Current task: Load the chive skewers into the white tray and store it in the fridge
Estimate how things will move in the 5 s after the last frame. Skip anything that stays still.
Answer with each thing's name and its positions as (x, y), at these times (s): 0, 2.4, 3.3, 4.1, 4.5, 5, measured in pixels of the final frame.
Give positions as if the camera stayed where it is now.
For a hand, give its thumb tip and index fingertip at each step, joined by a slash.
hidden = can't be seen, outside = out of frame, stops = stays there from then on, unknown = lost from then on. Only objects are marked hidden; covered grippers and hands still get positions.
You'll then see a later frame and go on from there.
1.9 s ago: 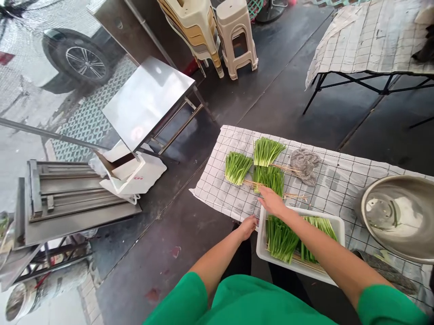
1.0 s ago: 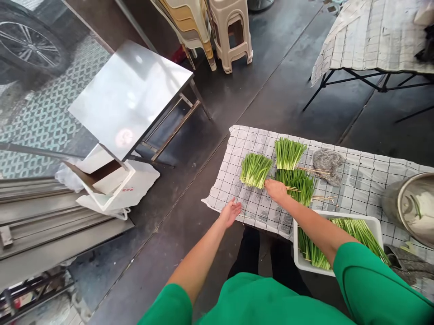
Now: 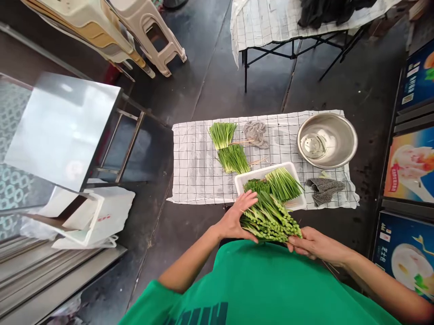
bunch of green chive skewers: (269, 219) (290, 188) (290, 183) (288, 182) stops
left hand: (257, 246)/(258, 198) (289, 172)/(284, 176) (284, 183)/(279, 172) (272, 182)/(273, 173) (269, 183)/(270, 172) (277, 195)/(272, 194)
right hand: (286, 237)/(290, 253) (260, 180)/(256, 181) (287, 185)/(292, 180) (276, 187)/(295, 176) (274, 188)/(291, 174) (280, 192)/(286, 177)

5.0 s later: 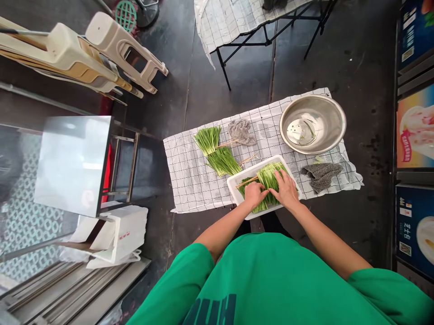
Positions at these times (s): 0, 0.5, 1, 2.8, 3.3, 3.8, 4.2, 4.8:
left hand: (268, 191)/(264, 190) (267, 191)/(267, 194) (233, 177)/(237, 182) (224, 191)/(227, 186) unknown

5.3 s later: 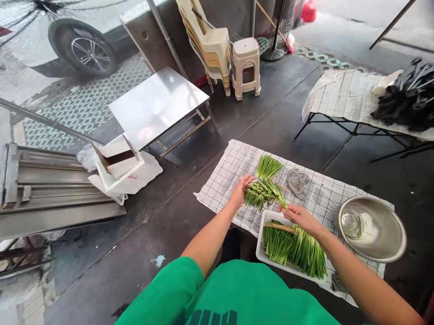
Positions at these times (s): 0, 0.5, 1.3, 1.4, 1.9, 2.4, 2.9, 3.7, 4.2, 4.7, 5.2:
bunch of green chive skewers: (263, 193) (278, 203) (295, 246) (306, 239) (315, 267) (290, 264) (287, 259) (283, 249) (281, 244) (278, 241) (301, 229)
left hand: (241, 174)/(250, 174) (269, 199)/(272, 178) (290, 250)/(303, 208) (292, 261)/(315, 201) (312, 255)/(312, 224) (294, 249)/(289, 239) (290, 244)/(285, 237) (284, 236)/(279, 231) (280, 231)/(275, 228) (276, 225)/(276, 229) (297, 238)/(299, 217)
right hand: (281, 209)/(280, 215) (304, 238)/(296, 237) (298, 270)/(310, 270) (307, 264)/(327, 274) (327, 262)/(338, 272) (297, 256)/(312, 261) (293, 248)/(299, 252) (293, 241)/(292, 236) (298, 236)/(290, 232) (294, 234)/(290, 234) (310, 241)/(311, 242)

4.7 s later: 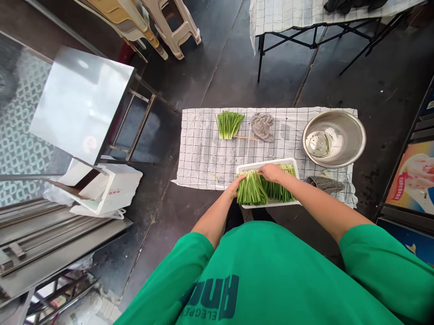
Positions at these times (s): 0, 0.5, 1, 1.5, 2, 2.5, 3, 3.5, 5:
bunch of green chive skewers: (252, 187) (256, 167) (258, 174) (261, 192) (262, 191) (257, 191) (254, 188) stops
left hand: (248, 174)/(251, 178) (258, 177)/(257, 157) (256, 193)/(263, 186) (255, 208)/(263, 208) (254, 207)/(264, 210) (243, 202)/(258, 205) (261, 206)/(270, 197) (269, 201)/(276, 192) (264, 205)/(268, 190)
right hand: (265, 176)/(263, 177) (269, 174)/(274, 175) (276, 184)/(278, 189) (276, 204)/(274, 204) (276, 205)/(273, 202) (271, 203)/(268, 199) (271, 205)/(268, 201) (273, 203)/(271, 200) (278, 210)/(272, 207)

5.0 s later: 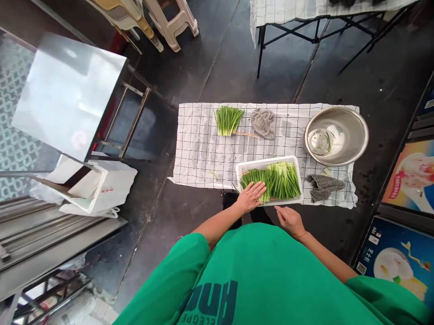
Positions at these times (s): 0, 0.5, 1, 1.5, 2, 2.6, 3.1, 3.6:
bunch of green chive skewers: (229, 120) (229, 120) (229, 120) (227, 119) (241, 145) (275, 210) (271, 194) (272, 188)
left hand: (264, 204)/(268, 189) (208, 197)/(210, 192) (183, 218)/(184, 224) (180, 229)/(184, 233) (206, 190)/(192, 172) (253, 181)/(271, 186) (267, 193)/(254, 181) (265, 185)/(251, 177)
right hand: (278, 210)/(273, 206) (266, 143)/(264, 140) (245, 142)/(246, 133) (235, 132)/(239, 134) unknown

